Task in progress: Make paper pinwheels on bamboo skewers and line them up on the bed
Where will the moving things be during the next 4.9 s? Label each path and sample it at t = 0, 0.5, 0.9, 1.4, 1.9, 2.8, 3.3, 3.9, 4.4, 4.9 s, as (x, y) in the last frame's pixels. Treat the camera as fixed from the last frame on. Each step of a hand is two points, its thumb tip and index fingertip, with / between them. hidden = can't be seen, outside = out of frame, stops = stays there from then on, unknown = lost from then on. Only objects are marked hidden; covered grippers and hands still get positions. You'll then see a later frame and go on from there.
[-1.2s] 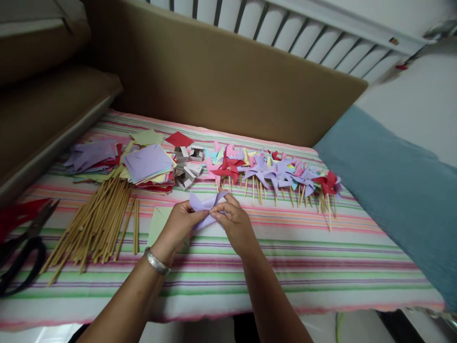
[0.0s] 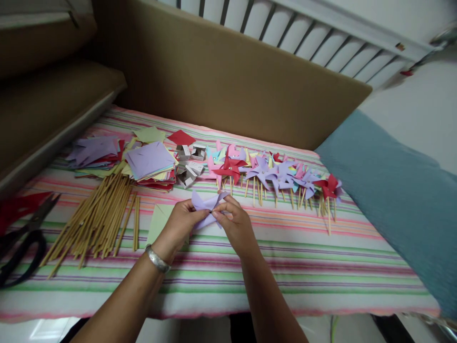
purple paper pinwheel: (209, 209) (212, 211) (213, 212) (213, 213) (212, 212) (228, 232) (191, 227) (188, 201) (234, 227) (233, 221)
bamboo skewer: (137, 223) (137, 223) (137, 223) (137, 223) (137, 223) (137, 223) (165, 221) (205, 217) (239, 209) (239, 210)
left hand: (213, 211)/(213, 206) (215, 211)/(215, 207) (216, 214)/(216, 206) (216, 214)/(215, 207) (215, 213)/(215, 206) (219, 238)/(219, 225) (183, 235)/(184, 222) (185, 202)/(182, 198) (231, 221)/(234, 222) (225, 216)/(231, 216)

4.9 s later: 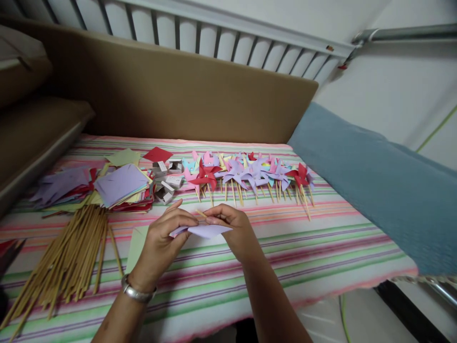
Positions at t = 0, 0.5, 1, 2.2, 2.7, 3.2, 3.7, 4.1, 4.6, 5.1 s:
purple paper pinwheel: (203, 231) (196, 230) (195, 230) (198, 230) (199, 230) (196, 230) (195, 230) (194, 229) (192, 227) (170, 215)
bamboo skewer: (208, 218) (199, 221) (198, 222) (199, 221) (199, 221) (198, 221) (194, 221) (193, 221) (193, 220) (199, 218)
left hand: (194, 227)/(199, 226) (187, 225)/(192, 224) (186, 225)/(192, 223) (190, 226)/(194, 224) (191, 226)/(194, 223) (191, 223)/(194, 225) (190, 223)/(192, 227) (189, 224)/(190, 228) (187, 223)/(188, 228) (174, 213)/(164, 201)
right hand: (206, 219)/(205, 216) (200, 223)/(198, 220) (201, 224)/(197, 219) (201, 225)/(197, 220) (202, 225)/(197, 220) (204, 228)/(197, 222) (206, 226)/(196, 224) (206, 226)/(193, 223) (203, 223)/(192, 223) (207, 223)/(202, 220)

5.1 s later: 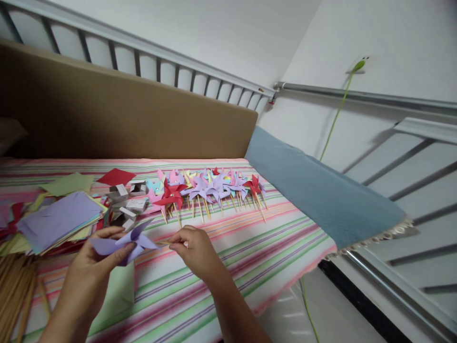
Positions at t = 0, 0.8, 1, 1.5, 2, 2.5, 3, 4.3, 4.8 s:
purple paper pinwheel: (129, 246) (165, 210) (166, 206) (167, 206) (161, 210) stops
bamboo skewer: (161, 243) (174, 225) (174, 222) (171, 224) (165, 227) stops
light green paper square: (116, 293) (116, 293) (116, 293) (116, 293) (116, 293) (112, 293) (113, 292) (118, 281) (148, 235)
left hand: (133, 243)/(123, 231) (127, 238)/(124, 228) (127, 239)/(124, 230) (114, 242)/(112, 232) (38, 247)/(30, 244) (51, 247)/(51, 241) (56, 247)/(55, 242) (61, 245)/(58, 241) (95, 240)/(94, 233)
right hand: (172, 246)/(167, 244) (178, 235)/(179, 238) (177, 233)/(177, 235) (170, 235)/(171, 233) (158, 248)/(155, 251) (121, 328)/(109, 289) (138, 307)/(113, 289) (134, 270)/(129, 273) (162, 239)/(159, 234)

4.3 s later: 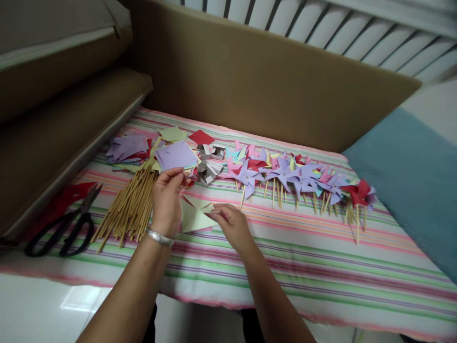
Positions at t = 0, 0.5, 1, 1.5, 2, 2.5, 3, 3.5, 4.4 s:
light green paper square: (197, 215) (223, 193) (233, 192) (222, 192) (213, 190) (212, 191) (212, 192) (218, 197) (222, 201)
left hand: (185, 174)/(182, 170) (201, 180)/(198, 174) (206, 180)/(205, 182) (228, 192)/(225, 197) (215, 189)/(215, 183) (213, 189)/(215, 182) (221, 191)/(218, 185) (227, 201)/(228, 197) (234, 210)/(235, 205)
right hand: (215, 214)/(211, 214) (245, 202)/(243, 197) (256, 205)/(248, 198) (227, 217)/(211, 218) (245, 208)/(234, 209) (228, 211)/(220, 207) (223, 213)/(215, 211) (228, 209)/(227, 212) (232, 207)/(231, 209)

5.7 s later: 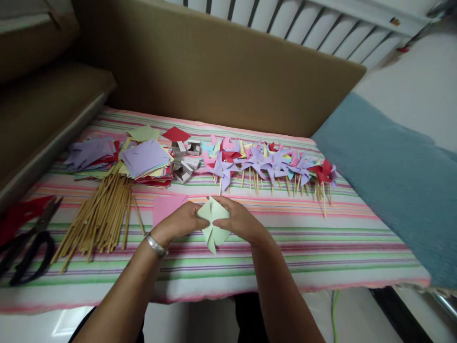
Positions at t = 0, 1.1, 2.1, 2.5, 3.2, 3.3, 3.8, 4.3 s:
light green paper square: (213, 223) (197, 197) (199, 194) (203, 196) (203, 196) (202, 196) (209, 209) (214, 202)
left hand: (210, 225)/(212, 227) (199, 195)/(196, 197) (201, 196)/(198, 198) (207, 198)/(206, 200) (207, 199)/(202, 204) (206, 199)/(200, 203) (212, 208)/(209, 208) (211, 202)/(212, 200)
right hand: (217, 223)/(208, 198) (218, 200)/(215, 184) (204, 203)/(203, 205) (208, 199)/(208, 203) (209, 199)/(211, 201) (213, 198)/(217, 190) (210, 207)/(218, 184) (213, 199)/(224, 182)

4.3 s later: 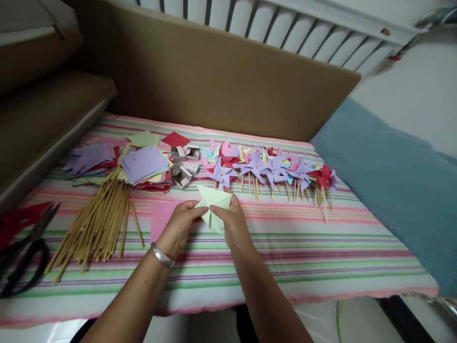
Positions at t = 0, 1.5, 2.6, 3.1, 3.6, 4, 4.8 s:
light green paper square: (213, 208) (204, 204) (211, 224) (214, 218) (212, 208) (200, 204) (204, 208)
left hand: (210, 208)/(211, 206) (204, 206)/(201, 207) (208, 224)/(207, 225) (208, 209)/(207, 200) (212, 209)/(213, 207) (199, 202)/(199, 202) (202, 209)/(201, 209)
right hand: (212, 205)/(223, 187) (206, 206)/(208, 208) (212, 222)/(210, 194) (214, 214)/(219, 188) (211, 207)/(222, 186) (217, 207)/(220, 187) (210, 214)/(207, 215)

